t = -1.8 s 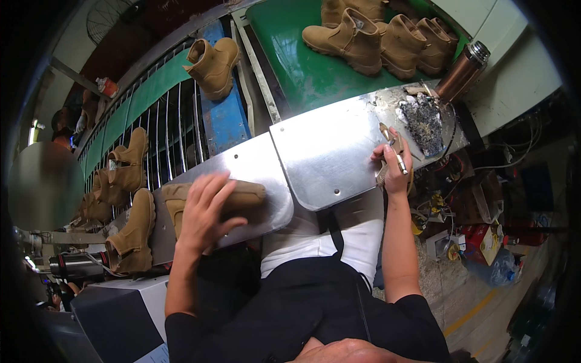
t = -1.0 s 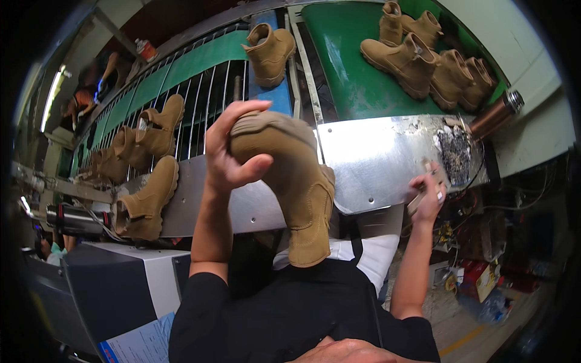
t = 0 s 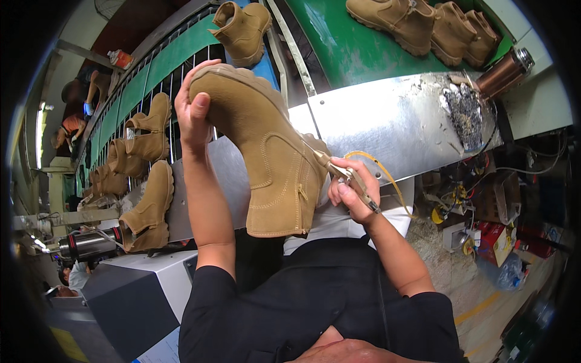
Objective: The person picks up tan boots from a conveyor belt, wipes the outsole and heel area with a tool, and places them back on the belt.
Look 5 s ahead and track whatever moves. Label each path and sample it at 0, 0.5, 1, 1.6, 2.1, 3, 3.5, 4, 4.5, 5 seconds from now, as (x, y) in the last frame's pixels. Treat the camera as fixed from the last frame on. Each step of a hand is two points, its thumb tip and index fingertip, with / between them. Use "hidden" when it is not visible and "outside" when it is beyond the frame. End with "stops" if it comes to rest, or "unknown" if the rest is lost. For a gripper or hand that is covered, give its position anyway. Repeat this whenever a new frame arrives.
tan suede boot: (263, 150) (235, 155) (240, 179) (267, 166) (277, 169) (294, 180) (295, 163) outside stops
tan suede boot: (151, 127) (151, 127) (151, 127) (151, 127) (151, 127) (151, 127) (151, 127) (151, 127) (151, 127) (183, 119)
metal nozzle tool with yellow hose: (345, 177) (341, 181) (322, 182) (342, 208) (382, 206) (408, 189) (450, 141) (448, 142) (460, 151) (463, 141)
left hand: (201, 95)/(213, 63) (170, 145)/(181, 135) (215, 229)/(230, 225) (267, 221)/(300, 223) (319, 206)/(351, 220) (286, 291)/(312, 261) (224, 143)/(230, 137) outside (151, 83)/(133, 83) (201, 161)/(189, 164)
right hand: (340, 187)/(332, 162) (334, 186)/(326, 164) (313, 186)/(313, 161) (334, 213)/(330, 191) (375, 213)/(365, 198) (408, 200)/(405, 175) (447, 139)/(450, 121) (443, 140)/(450, 124) (459, 141)/(462, 124) (458, 135)/(457, 124)

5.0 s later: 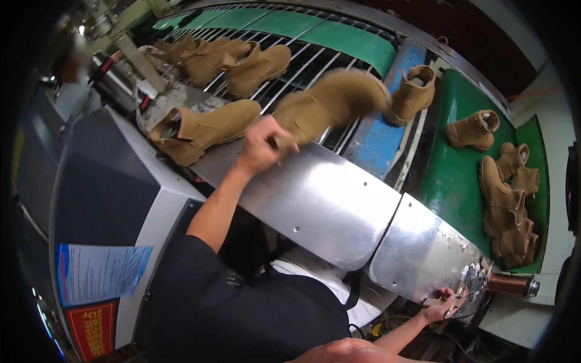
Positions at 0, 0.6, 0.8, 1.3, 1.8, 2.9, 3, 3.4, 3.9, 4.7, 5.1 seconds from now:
tan suede boot: (325, 107) (332, 197) (357, 242) (396, 253) (399, 242) (316, 182) (316, 177) (311, 191) (358, 218) (358, 240) (357, 247)
metal nozzle tool with yellow hose: (451, 302) (449, 297) (450, 298) (419, 299) (435, 250) (373, 258) (372, 257) (365, 254) (374, 277) (390, 317) (374, 307)
left hand: (297, 149)/(287, 140) (368, 239)/(382, 216) (369, 243)/(392, 215) (407, 214)/(425, 158) (419, 204)/(433, 153) (268, 134)/(277, 132) (262, 139)/(271, 137) (249, 204)/(258, 207) (319, 254)/(326, 270) (369, 268)/(369, 292) (384, 280)/(382, 284)
right hand: (452, 296)/(458, 288) (449, 290)/(460, 284) (451, 293)/(463, 290) (422, 296)/(434, 280) (420, 257)/(440, 227) (369, 256)/(378, 240) (369, 253)/(377, 237) (361, 251)/(373, 235) (370, 273)/(372, 256) (386, 315)/(391, 300) (367, 306)/(380, 292)

